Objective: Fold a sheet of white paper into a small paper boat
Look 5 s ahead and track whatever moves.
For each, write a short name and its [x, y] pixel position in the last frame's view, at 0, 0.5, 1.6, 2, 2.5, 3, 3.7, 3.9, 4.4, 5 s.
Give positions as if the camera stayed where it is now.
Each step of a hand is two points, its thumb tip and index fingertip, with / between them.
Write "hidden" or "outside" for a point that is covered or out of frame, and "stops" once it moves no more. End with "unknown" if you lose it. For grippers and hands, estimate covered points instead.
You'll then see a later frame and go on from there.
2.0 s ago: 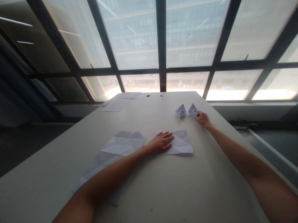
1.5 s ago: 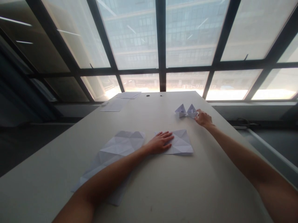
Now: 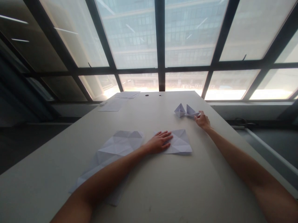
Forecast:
right hand: [195, 116]/[199, 111] [193, 117]/[197, 110] [193, 113]/[192, 113] [191, 113]/[190, 112] [193, 114]/[193, 111] [194, 110]/[198, 106] [172, 138]/[173, 130] [177, 135]/[178, 128] [175, 137]/[173, 130] [171, 139]/[172, 130]

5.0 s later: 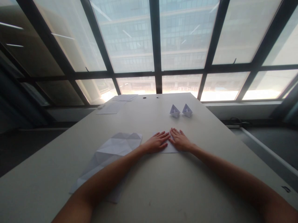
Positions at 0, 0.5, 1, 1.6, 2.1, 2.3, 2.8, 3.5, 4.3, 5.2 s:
right hand: [169, 138]/[169, 131] [176, 134]/[176, 127] [168, 141]/[167, 132] [174, 135]/[173, 129] [179, 132]/[179, 127] [179, 130]/[178, 127] [177, 130]/[175, 123] [171, 134]/[172, 140] [168, 144]/[167, 131] [172, 137]/[171, 130]

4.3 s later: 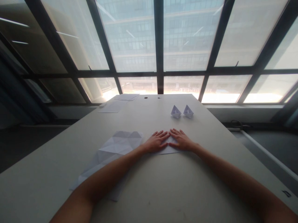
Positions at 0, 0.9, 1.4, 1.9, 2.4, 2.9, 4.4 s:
right hand: [169, 144]/[168, 132] [173, 138]/[171, 131] [171, 142]/[169, 132] [170, 141]/[169, 132] [171, 140]/[168, 138] [171, 140]/[168, 136] [171, 140]/[167, 140]

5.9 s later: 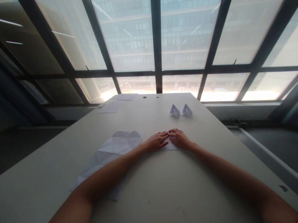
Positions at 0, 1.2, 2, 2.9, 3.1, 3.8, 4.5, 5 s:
left hand: [167, 143]/[172, 135] [166, 141]/[171, 137] [168, 149]/[174, 139] [169, 152]/[173, 137] [169, 152]/[173, 137] [166, 140]/[171, 139] [167, 144]/[172, 137] [167, 144]/[172, 137]
right hand: [170, 138]/[166, 134] [170, 138]/[167, 139] [176, 132]/[174, 128] [172, 137]/[167, 132] [173, 135]/[170, 131] [175, 133]/[173, 133] [174, 135]/[171, 136] [174, 135]/[171, 135]

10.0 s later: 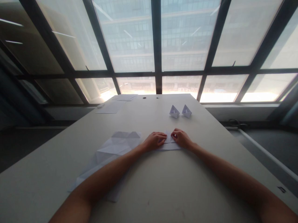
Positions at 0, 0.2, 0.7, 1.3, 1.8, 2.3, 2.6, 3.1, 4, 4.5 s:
white paper sheet being folded: [168, 141] [169, 140] [168, 139] [168, 138] [168, 136] stops
left hand: [165, 141]/[169, 140] [168, 148]/[170, 136] [168, 146]/[171, 138] [162, 136]/[166, 134] [167, 145]/[171, 134] [165, 140]/[163, 131] [164, 140]/[162, 131] [166, 141]/[169, 134] [165, 141]/[168, 134] [162, 135]/[163, 135]
right hand: [173, 136]/[171, 137] [173, 136]/[170, 136] [171, 138]/[170, 139] [176, 137]/[172, 136] [170, 138]/[166, 136] [168, 139]/[169, 131] [170, 139]/[169, 131] [170, 140]/[168, 131] [169, 142]/[166, 134] [172, 136]/[169, 136]

